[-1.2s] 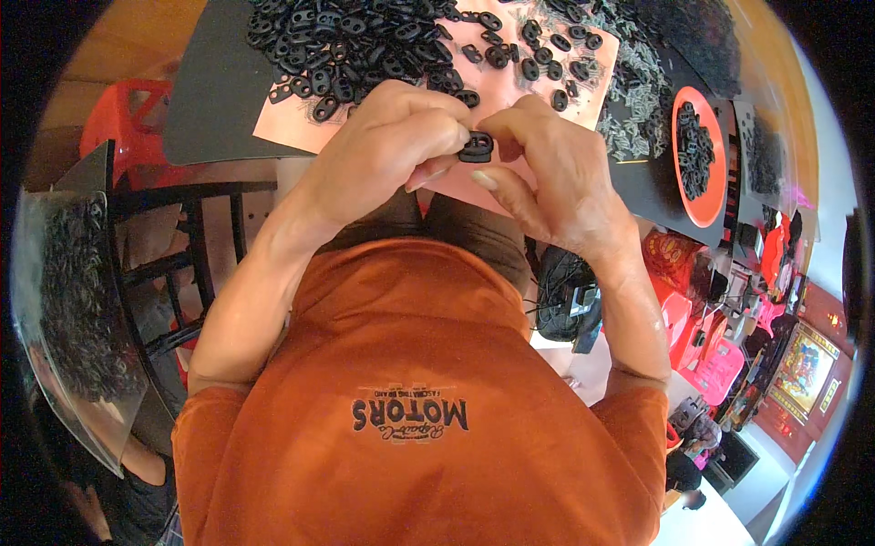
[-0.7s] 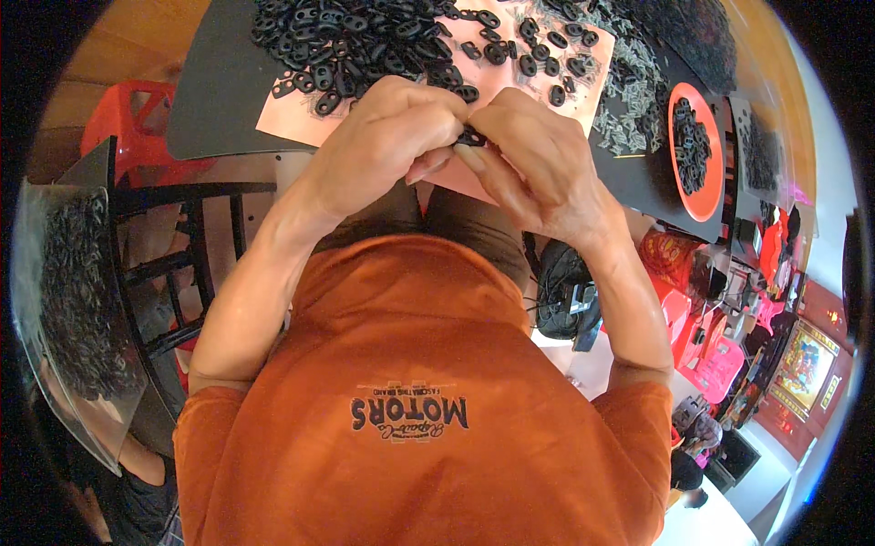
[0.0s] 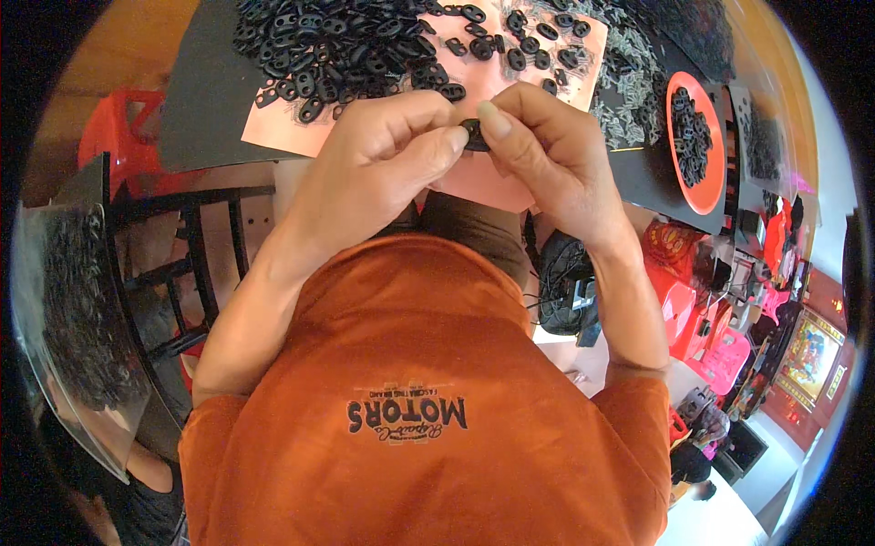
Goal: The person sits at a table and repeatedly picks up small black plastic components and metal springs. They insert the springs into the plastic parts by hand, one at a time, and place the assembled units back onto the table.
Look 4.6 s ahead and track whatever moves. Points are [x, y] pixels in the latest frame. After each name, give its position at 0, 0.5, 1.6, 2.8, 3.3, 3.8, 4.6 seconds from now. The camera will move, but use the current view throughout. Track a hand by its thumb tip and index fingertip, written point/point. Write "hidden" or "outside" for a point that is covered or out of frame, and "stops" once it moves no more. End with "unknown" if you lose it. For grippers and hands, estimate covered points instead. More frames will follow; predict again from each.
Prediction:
black oval plastic cord lock: [473, 134] [497, 127] [505, 119] stops
small black plastic insert: hidden hidden hidden [475, 31] [458, 83] [468, 121] [488, 129]
left hand: [462, 137]/[446, 162] [486, 127]/[485, 134] [468, 145]/[453, 154] [472, 131]/[467, 141] [462, 94]/[475, 102] [458, 139]/[472, 134] [473, 131]/[457, 152]
right hand: [484, 117]/[486, 138] [524, 118]/[510, 143] [620, 57]/[611, 43] [486, 38]/[491, 23] [485, 112]/[479, 86] [478, 126]/[497, 118] [488, 10]/[507, 10]

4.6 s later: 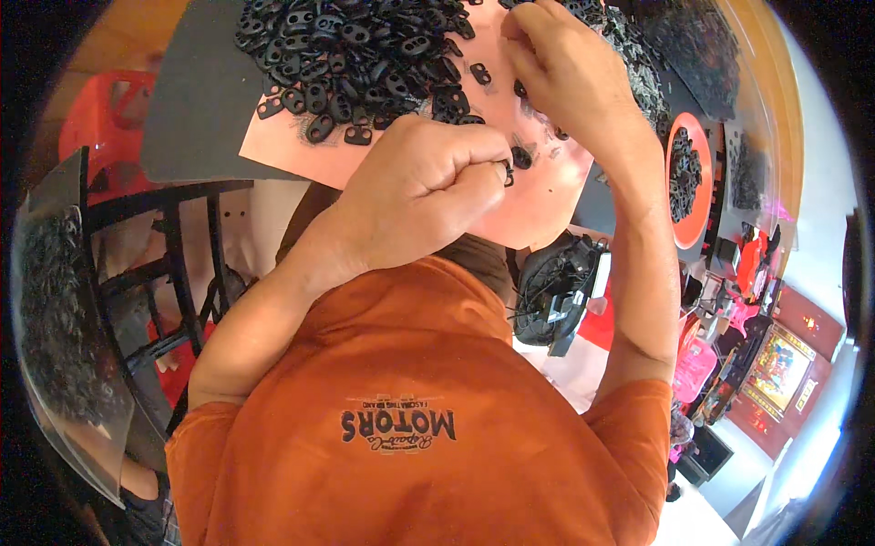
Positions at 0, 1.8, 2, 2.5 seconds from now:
small black plastic insert: [507, 172] [507, 141] stops
left hand: [493, 173]/[472, 190] [499, 150]/[501, 157] stops
right hand: [519, 38]/[538, 40] [534, 130]/[533, 118] [533, 128]/[528, 115] [537, 112]/[523, 128]

